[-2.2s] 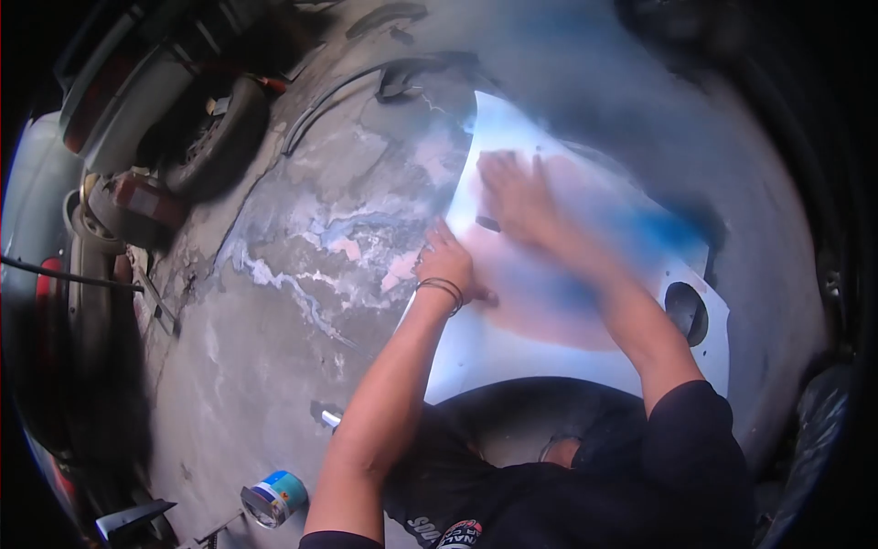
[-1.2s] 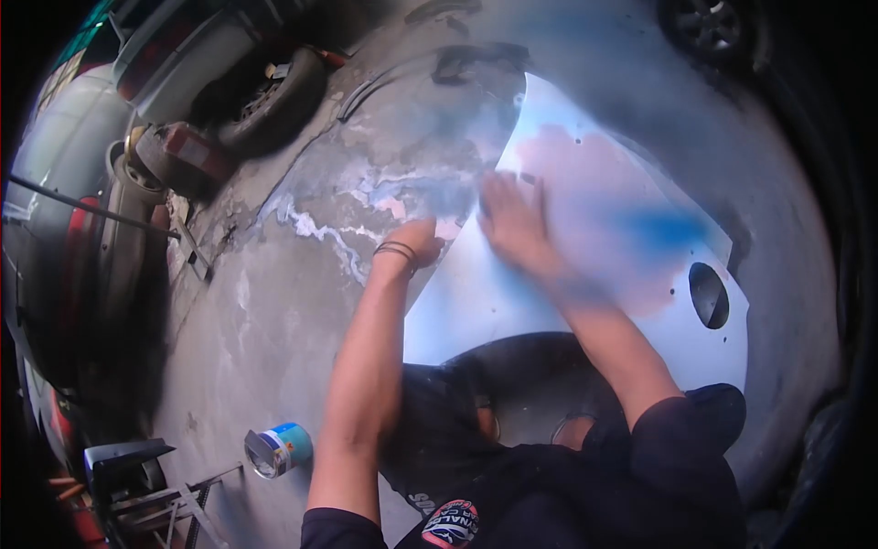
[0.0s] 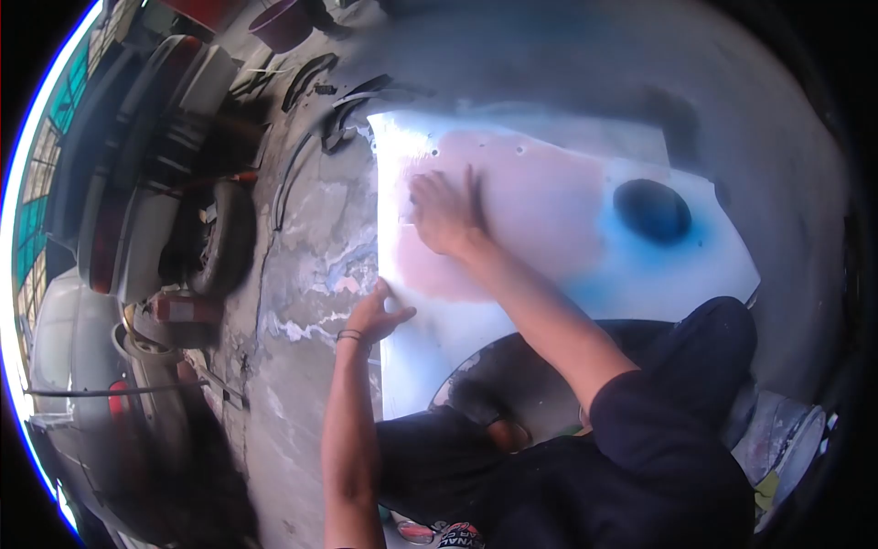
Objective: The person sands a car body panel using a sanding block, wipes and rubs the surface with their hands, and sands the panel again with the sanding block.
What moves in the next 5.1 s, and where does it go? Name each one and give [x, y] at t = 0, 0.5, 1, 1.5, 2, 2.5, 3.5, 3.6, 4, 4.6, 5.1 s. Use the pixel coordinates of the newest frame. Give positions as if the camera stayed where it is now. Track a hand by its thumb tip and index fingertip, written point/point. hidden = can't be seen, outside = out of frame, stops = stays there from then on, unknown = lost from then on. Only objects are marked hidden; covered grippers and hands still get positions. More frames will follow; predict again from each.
dark sandpaper sheet: hidden [490, 191] [525, 198] [573, 210] [512, 272] [513, 282] [481, 217] [478, 207] [487, 183] [557, 236] [578, 242]
left hand: [413, 312]/[390, 285] [413, 313]/[390, 286] [549, 217]/[529, 171] [565, 217]/[565, 177] [536, 299]/[518, 261] [542, 299]/[514, 265] [524, 228]/[497, 197] [527, 217]/[497, 190] [526, 200]/[501, 177] [589, 256]/[566, 219] [606, 263]/[588, 225]
right hand: [423, 209]/[423, 188] [481, 214]/[477, 188] [615, 153]/[600, 147] [759, 369]/[748, 367] [693, 357]/[689, 357] [746, 385]/[745, 389] [582, 245]/[568, 215] [614, 219]/[602, 186] [629, 213]/[622, 185] [629, 208]/[621, 187] [641, 186]/[635, 170]

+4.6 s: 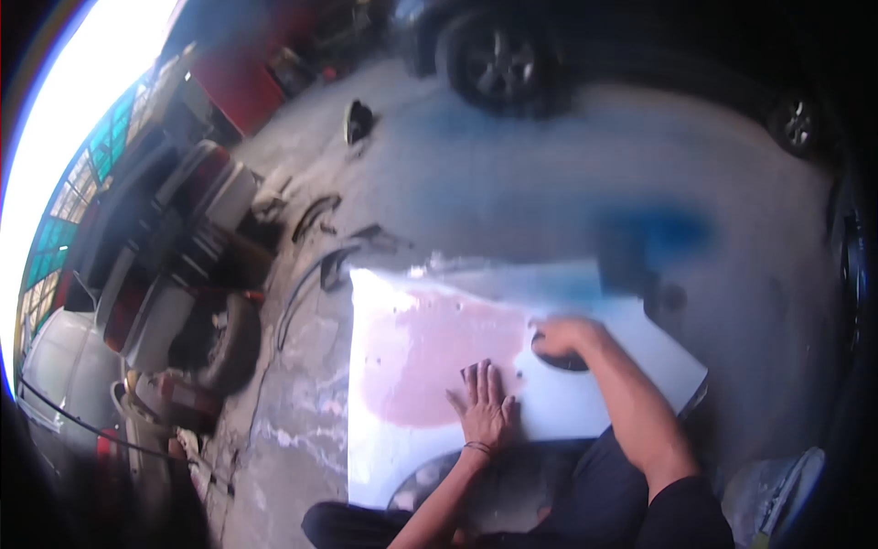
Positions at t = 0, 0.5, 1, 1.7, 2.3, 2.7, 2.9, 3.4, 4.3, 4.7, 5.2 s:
dark sandpaper sheet: [480, 376] [496, 380] [507, 375] [424, 341] [479, 341] [415, 339] [385, 335] [401, 319] [401, 296] [405, 294] [408, 306]
left hand: [508, 390]/[489, 362] [523, 394]/[507, 365] [535, 393]/[518, 362] [451, 341]/[426, 330] [499, 348]/[481, 328] [442, 342]/[421, 326] [412, 342]/[398, 323] [426, 329]/[411, 310] [428, 299]/[414, 285] [431, 298]/[416, 285] [440, 311]/[425, 294]
right hand: [540, 347]/[540, 328] [555, 326]/[555, 310] [558, 329]/[561, 319] [541, 349]/[545, 325] [521, 345]/[539, 306] [520, 360]/[536, 311] [510, 356]/[534, 307] [513, 354]/[530, 306] [540, 336]/[538, 298] [536, 339]/[547, 296] [538, 333]/[547, 297]

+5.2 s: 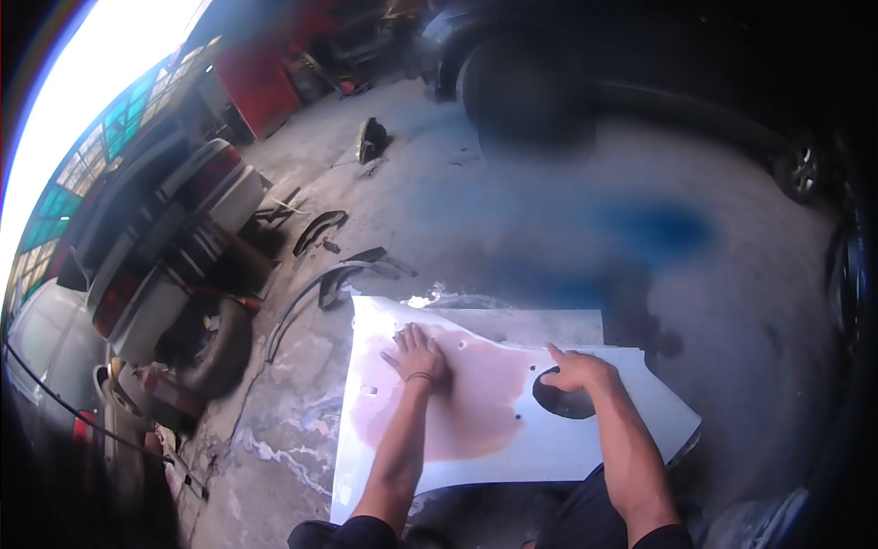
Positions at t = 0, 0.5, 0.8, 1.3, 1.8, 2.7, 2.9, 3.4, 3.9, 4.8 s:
dark sandpaper sheet: [410, 339] [393, 360] [366, 344] [398, 343] [450, 343] [502, 352] [421, 332] [509, 377] [527, 372] [488, 409]
left hand: [442, 347]/[428, 328] [412, 360]/[394, 346] [389, 343]/[371, 332] [413, 346]/[392, 334] [464, 352]/[452, 334] [504, 366]/[501, 342] [439, 348]/[440, 326] [523, 394]/[523, 368] [539, 394]/[536, 369] [501, 423]/[481, 396]
right hand: [542, 380]/[552, 344] [538, 385]/[544, 351] [543, 387]/[550, 353] [541, 373]/[547, 346] [550, 370]/[552, 346] [558, 370]/[557, 345] [581, 371]/[579, 342] [559, 364]/[558, 336] [562, 368]/[562, 340] [563, 385]/[563, 359]

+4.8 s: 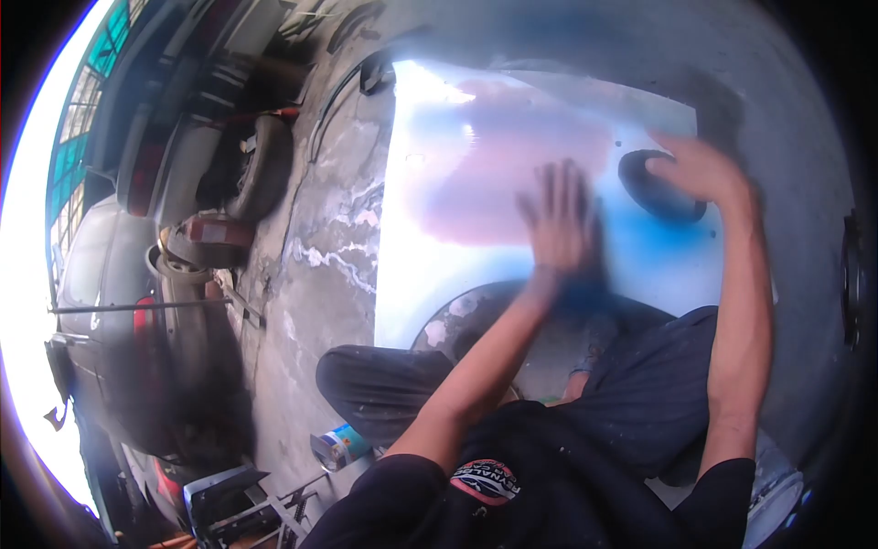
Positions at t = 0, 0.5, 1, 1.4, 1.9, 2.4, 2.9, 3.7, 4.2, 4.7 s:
dark sandpaper sheet: [562, 183] [572, 204] [545, 229] [592, 242] [500, 244] [445, 236] [409, 200] [455, 188] [446, 142] [491, 127]
left hand: [579, 204]/[555, 165] [595, 231]/[573, 188] [567, 264]/[565, 221] [616, 270]/[607, 225] [531, 270]/[510, 234] [481, 255]/[462, 222] [444, 209]/[415, 192] [473, 195]/[448, 167] [471, 149]/[454, 129] [506, 142]/[498, 121]
right hand: [663, 167]/[662, 137] [661, 170]/[658, 134] [674, 184]/[673, 147] [669, 180]/[672, 138] [656, 182]/[654, 142] [610, 186]/[599, 145] [580, 189]/[568, 149] [575, 195]/[577, 176] [601, 186]/[591, 153] [614, 171]/[605, 135]

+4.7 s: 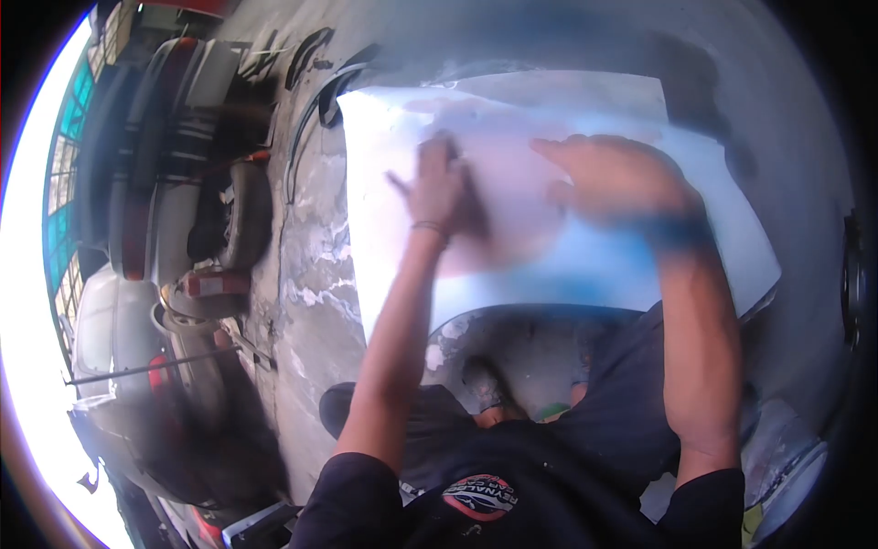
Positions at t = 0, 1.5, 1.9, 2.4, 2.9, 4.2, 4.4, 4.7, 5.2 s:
dark sandpaper sheet: [438, 152] [546, 171] [493, 156] [494, 149] [533, 150] [434, 144] [413, 168] [381, 205] [387, 186]
left hand: [456, 166]/[444, 143] [562, 203]/[557, 156] [514, 181]/[496, 146] [515, 171]/[498, 135] [540, 168]/[527, 134] [449, 158]/[439, 130] [418, 172]/[412, 151] [348, 196]/[389, 178] [365, 197]/[380, 174]
right hand: [565, 185]/[551, 143] [616, 153]/[610, 116] [609, 152]/[597, 115] [596, 154]/[583, 120] [626, 162]/[607, 120] [691, 404]/[699, 394] [689, 417]/[698, 404] [705, 422]/[717, 400] [542, 165]/[525, 150]

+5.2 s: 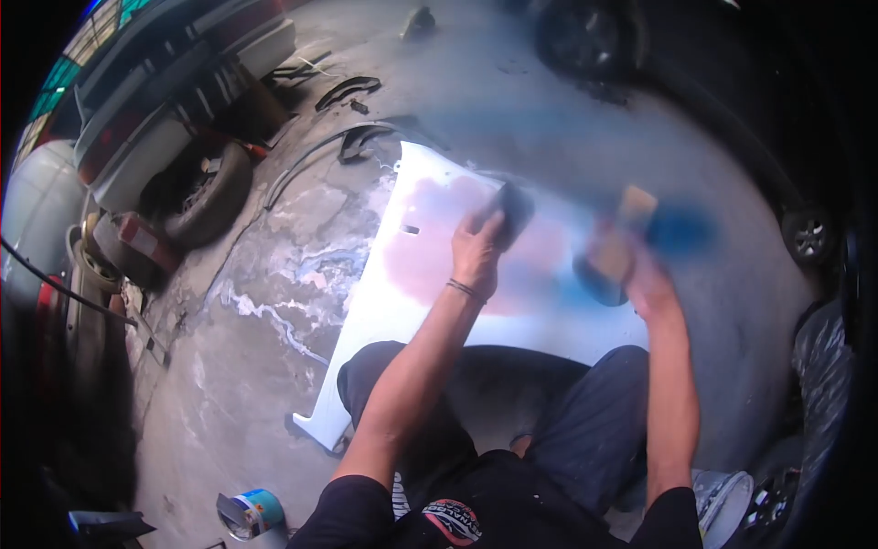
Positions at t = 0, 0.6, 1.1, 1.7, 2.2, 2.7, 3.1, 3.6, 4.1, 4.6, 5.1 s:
dark sandpaper sheet: [509, 214] [490, 217] [499, 210] [457, 193] [513, 201] [493, 218] [497, 212] [493, 208] [512, 210] [524, 203] [533, 248]
wooden sanding block: [627, 229] [543, 203] [550, 202] [540, 213] [556, 208] [555, 223] [520, 229] [539, 209] [528, 214] [541, 212] [548, 253]
left hand: [502, 212]/[497, 207] [489, 209]/[498, 206] [519, 216]/[513, 208] [477, 183]/[475, 186] [554, 232]/[501, 183] [498, 204]/[502, 212] [520, 218]/[527, 211] [482, 205]/[499, 197] [501, 212]/[526, 204] [527, 215]/[546, 205] [533, 258]/[544, 248]
right hand: [628, 227]/[608, 224] [540, 192]/[525, 190] [564, 182]/[536, 181] [545, 198]/[521, 196] [561, 202]/[544, 188] [564, 214]/[549, 209] [556, 230]/[552, 198] [538, 218]/[544, 206] [529, 229]/[537, 211] [547, 226]/[559, 205] [541, 265]/[551, 242]

